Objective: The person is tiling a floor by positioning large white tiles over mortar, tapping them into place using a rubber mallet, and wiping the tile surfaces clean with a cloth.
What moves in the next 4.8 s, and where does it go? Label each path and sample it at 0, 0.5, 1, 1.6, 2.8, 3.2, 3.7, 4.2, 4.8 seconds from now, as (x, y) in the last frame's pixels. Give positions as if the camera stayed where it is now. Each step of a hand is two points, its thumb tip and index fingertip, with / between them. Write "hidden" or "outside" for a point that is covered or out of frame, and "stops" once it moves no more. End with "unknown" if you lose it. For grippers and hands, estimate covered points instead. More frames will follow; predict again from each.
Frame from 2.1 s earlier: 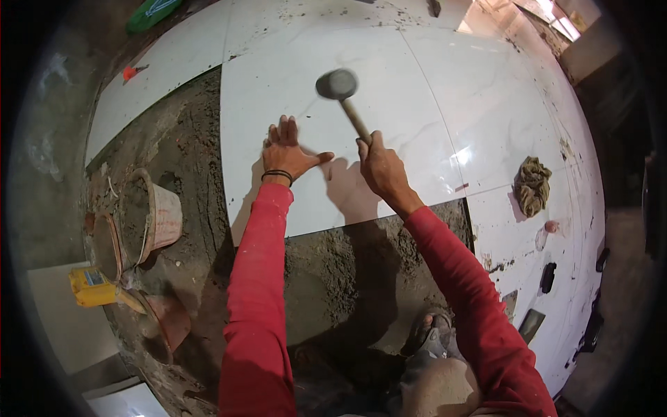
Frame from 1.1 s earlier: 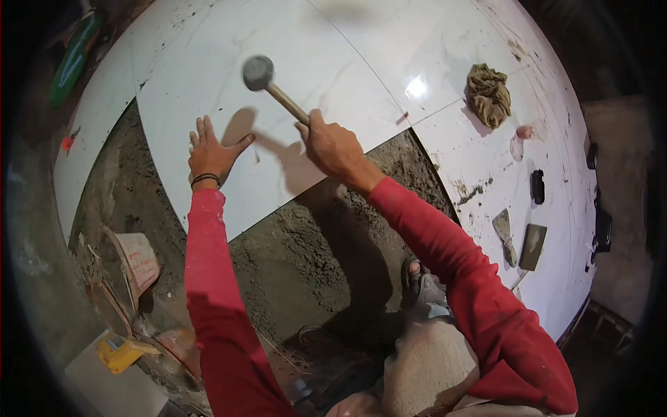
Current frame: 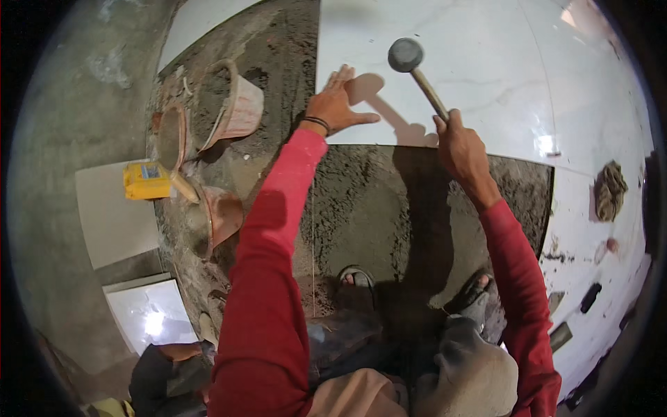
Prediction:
rubber mallet with wooden handle: (420, 79) (393, 27) (376, 10) outside (406, 6) outside outside outside outside
left hand: (377, 122)/(347, 69) (387, 108)/(347, 56) (391, 93)/(346, 45) (387, 78)/(347, 38) (398, 67)/(350, 30) (381, 3)/outside outside outside outside
right hand: (436, 121)/(449, 124) (412, 66)/(427, 71) (393, 35)/(408, 40) (376, 15)/(393, 20) (418, 27)/(427, 41) (430, 10)/(435, 22) (413, 11)/(423, 20) (416, 11)/(423, 20) (410, 11)/(418, 20)

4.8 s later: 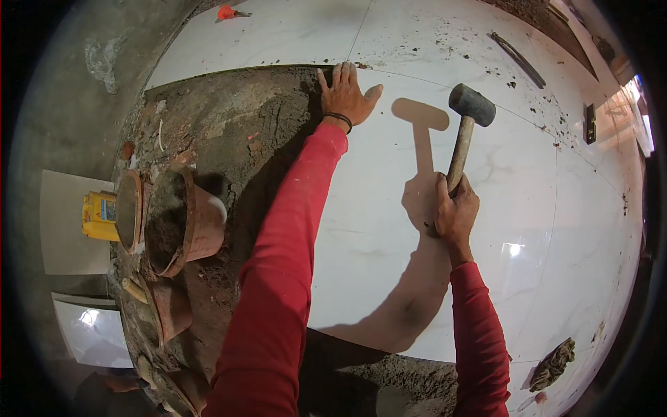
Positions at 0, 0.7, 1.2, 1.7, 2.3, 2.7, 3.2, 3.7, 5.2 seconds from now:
rubber mallet with wooden handle: (464, 134) (456, 133) (454, 138) (453, 242) (455, 307) (415, 302) (404, 307) (449, 344) (531, 319)
left hand: (380, 88)/(351, 63) (365, 82)/(340, 61) (385, 137)/(373, 105) (372, 254)/(370, 219) (369, 311)/(377, 289) (428, 322)/(411, 306) (415, 318)/(400, 310) (443, 350)/(444, 339) (403, 333)/(432, 282)
right hand: (442, 174)/(445, 185) (437, 175)/(442, 183) (433, 179)/(441, 187) (425, 279)/(433, 278) (441, 345)/(453, 333) (438, 362)/(444, 351) (491, 348)/(507, 343) (421, 390)/(419, 373) (485, 354)/(519, 344)

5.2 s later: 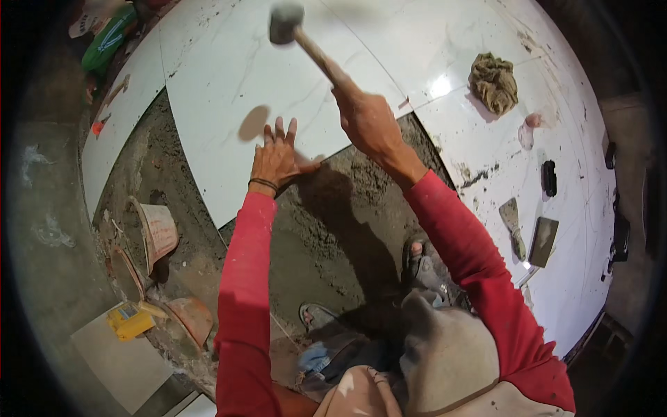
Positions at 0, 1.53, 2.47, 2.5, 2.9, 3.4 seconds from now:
rubber mallet with wooden handle: (308, 47) (285, 147) (242, 48) (242, 47) (239, 47) outside
left hand: (319, 171)/(292, 120) (283, 139)/(298, 144) (199, 71)/(174, 77) (197, 69)/(173, 75) (200, 76)/(178, 80) (217, 116)/(195, 114)
right hand: (341, 102)/(335, 64) (406, 119)/(414, 106) (253, 71)/(263, 72) (253, 71)/(263, 71) (252, 67)/(259, 69) (190, 35)/(199, 28)

